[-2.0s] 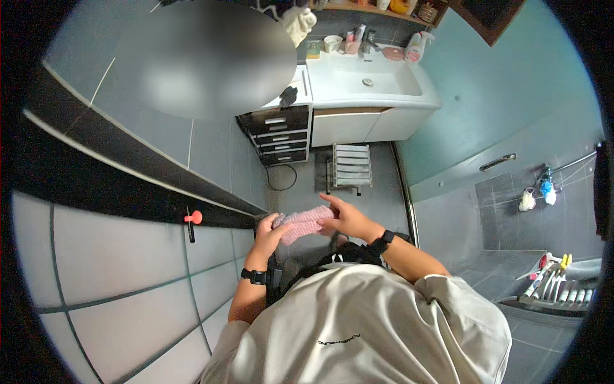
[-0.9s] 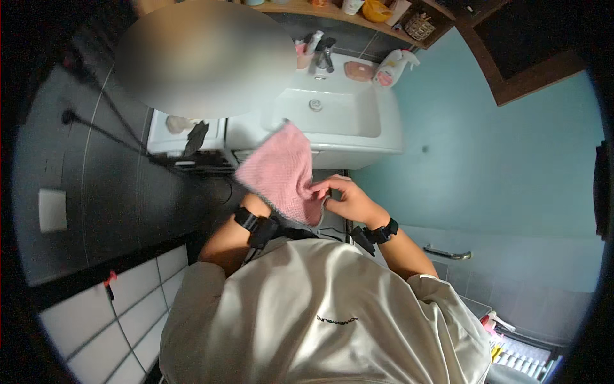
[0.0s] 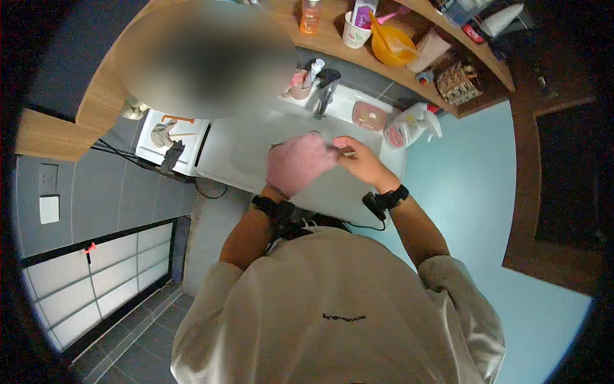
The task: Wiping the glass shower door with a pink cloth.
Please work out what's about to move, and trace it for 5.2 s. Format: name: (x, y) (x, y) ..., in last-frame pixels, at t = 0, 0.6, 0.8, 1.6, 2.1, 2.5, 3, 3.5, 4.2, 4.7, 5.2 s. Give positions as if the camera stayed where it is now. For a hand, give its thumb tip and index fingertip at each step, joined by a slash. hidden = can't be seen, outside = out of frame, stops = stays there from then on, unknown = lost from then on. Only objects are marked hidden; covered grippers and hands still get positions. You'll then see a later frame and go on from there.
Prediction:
pink cloth with grey trim: (299, 162) (299, 143) (299, 144) (314, 133) (319, 130) (322, 134) (331, 136) (315, 139) (323, 140) (321, 138) (315, 141)
chrome faucet lever: (330, 80) (330, 80) (327, 81) (324, 70) (317, 54) stops
left hand: (318, 157)/(319, 153) (320, 133)/(319, 120) (318, 135)/(316, 122) (309, 119)/(312, 114) (311, 115)/(331, 116) (313, 119)/(332, 119) (318, 114)/(332, 125) (312, 128)/(321, 133) (324, 148)/(316, 144) (312, 134)/(321, 142) (313, 126)/(323, 131)
right hand: (338, 152)/(335, 144) (324, 116)/(324, 104) (329, 104)/(328, 84) (325, 92)/(328, 83) (344, 141)/(349, 131) (339, 142)/(340, 142) (340, 142)/(341, 145) (315, 131)/(315, 132) (319, 124)/(319, 124) (317, 123)/(317, 125) (314, 131)/(313, 131)

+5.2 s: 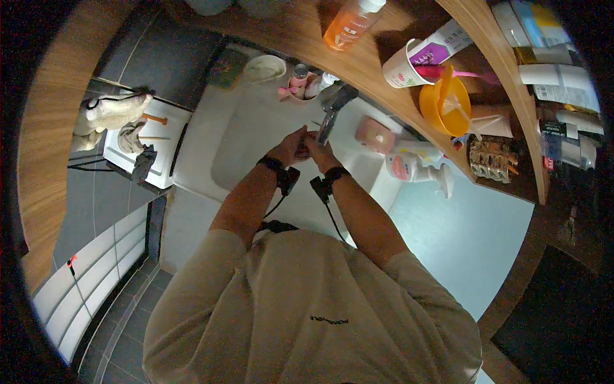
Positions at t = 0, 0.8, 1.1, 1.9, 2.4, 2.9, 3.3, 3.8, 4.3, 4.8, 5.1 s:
pink cloth with grey trim: (304, 147) (305, 146) (298, 151) (306, 143) (311, 152) (293, 156) (290, 162) (291, 152) (297, 174) (295, 150) (295, 148)
chrome faucet lever: (343, 96) (343, 96) (343, 96) (343, 96) (333, 113) (340, 106) (340, 106) (340, 106) (340, 106) (343, 106) (330, 92)
left hand: (304, 127)/(315, 135) (308, 124)/(311, 138) (298, 131)/(305, 144) (308, 127)/(307, 135) (319, 133)/(317, 141) (298, 148)/(300, 143) (285, 155)/(281, 145) (262, 125)/(257, 123) (297, 174)/(301, 163) (294, 166)/(303, 153) (295, 135)/(302, 143)
right hand: (304, 137)/(303, 135) (305, 136)/(303, 136) (295, 140)/(296, 139) (330, 131)/(334, 120) (330, 120)/(336, 90) (317, 135)/(330, 106) (301, 165)/(301, 161) (331, 169)/(334, 165) (304, 161)/(304, 154) (325, 119)/(329, 98) (315, 102)/(319, 88)

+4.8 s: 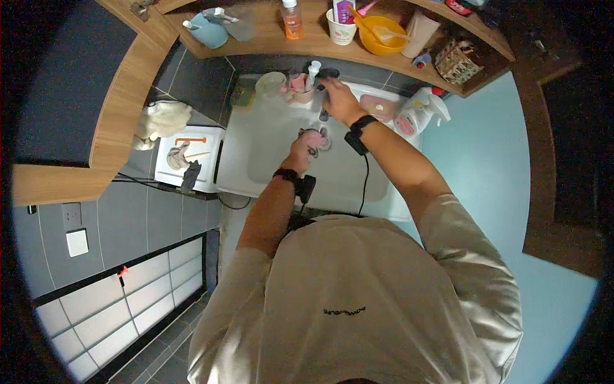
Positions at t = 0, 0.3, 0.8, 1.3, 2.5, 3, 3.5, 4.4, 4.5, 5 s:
pink cloth with grey trim: (314, 140) (314, 140) (325, 136) (331, 146) (303, 146) (276, 137) (295, 141) (306, 150) (306, 148) (297, 155)
left hand: (317, 153)/(321, 141) (311, 129)/(319, 135) (321, 122)/(328, 127) (335, 130)/(337, 130) (300, 134)/(303, 143) (281, 139)/(282, 143) (286, 141)/(285, 132) (297, 140)/(295, 138) (297, 136)/(291, 135) (281, 133)/(277, 129)
right hand: (322, 100)/(320, 85) (313, 93)/(313, 83) (331, 127)/(335, 122) (332, 131)/(327, 130) (348, 107)/(351, 91) (304, 131)/(297, 100) (306, 150)/(306, 140) (312, 165)/(317, 149) (312, 166)/(318, 146) (313, 168)/(316, 151)

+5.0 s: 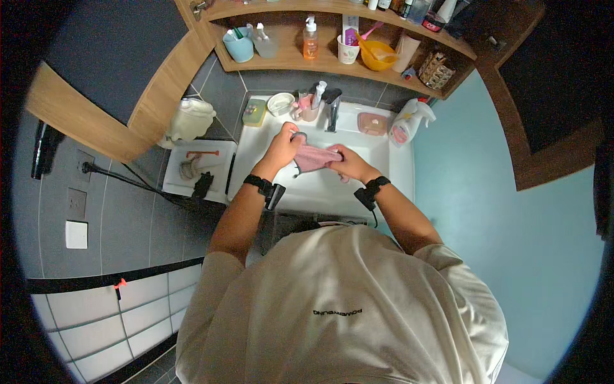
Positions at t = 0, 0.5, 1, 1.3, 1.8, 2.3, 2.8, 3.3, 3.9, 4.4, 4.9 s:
pink cloth with grey trim: (314, 157) (319, 162) (325, 151) (320, 143) (305, 157) (316, 161) (322, 157) (305, 162) (316, 159) (321, 163) (320, 171)
left hand: (301, 137)/(297, 134) (317, 175)/(311, 153) (319, 164)/(318, 160) (299, 146)/(302, 145) (310, 142)/(313, 148) (323, 174)/(323, 172) (318, 159)/(312, 152) (315, 153)/(306, 160) (316, 161)/(310, 158) (321, 164)/(319, 159) (330, 158)/(327, 166)
right hand: (329, 167)/(329, 156) (334, 161)/(329, 154) (339, 144)/(332, 132) (337, 149)/(333, 136) (321, 170)/(312, 153) (319, 166)/(315, 153) (321, 169)/(326, 166) (325, 166)/(312, 141) (315, 162)/(321, 158) (323, 173)/(318, 169) (328, 169)/(325, 146)

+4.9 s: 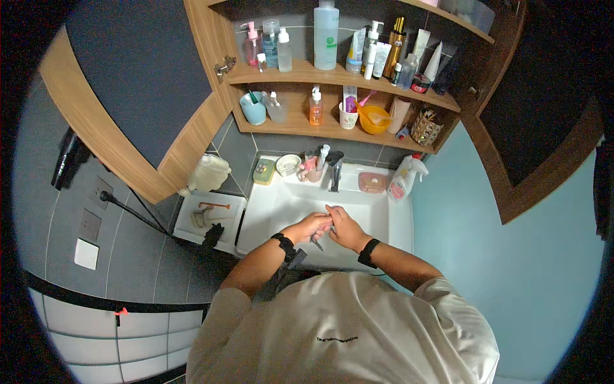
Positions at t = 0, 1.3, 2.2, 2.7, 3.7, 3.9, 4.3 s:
pink cloth with grey trim: (323, 228) (329, 201) (345, 213) hidden hidden hidden (360, 206)
left hand: (332, 217)/(329, 224) (327, 202)/(326, 202) (347, 211)/(346, 208) (366, 206)/(370, 203) (345, 219)/(345, 205) (348, 208)/(349, 205) (361, 202)/(359, 199)
right hand: (330, 226)/(327, 206) (342, 224)/(342, 196) (342, 223)/(341, 222) (359, 213)/(357, 209) (346, 220)/(349, 216) (343, 216)/(340, 211) (353, 214)/(354, 212)

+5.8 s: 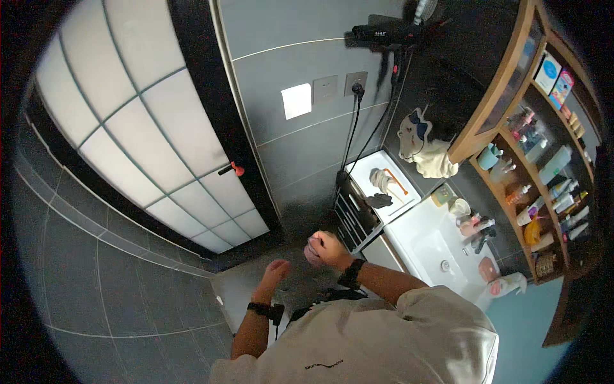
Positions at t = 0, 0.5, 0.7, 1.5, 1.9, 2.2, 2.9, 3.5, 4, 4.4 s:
pink cloth with grey trim: (314, 252) (298, 232) (293, 221) (216, 326) (208, 330) (200, 317) (197, 247) (189, 281) (213, 260) (223, 248)
left hand: (288, 264)/(288, 264) (290, 236)/(292, 236) (287, 224)/(290, 220) (206, 312)/(209, 310) (200, 322)/(202, 321) (188, 309)/(190, 308) (188, 249)/(185, 247) (177, 255)/(181, 258) (196, 223)/(197, 224) (203, 214)/(203, 217)
right hand: (312, 241)/(311, 245) (307, 228)/(307, 225) (303, 226)/(302, 221) (213, 318)/(220, 319) (201, 328)/(207, 328) (198, 311)/(203, 310) (210, 244)/(209, 242) (204, 287)/(200, 288) (233, 262)/(227, 264) (221, 255)/(213, 244)

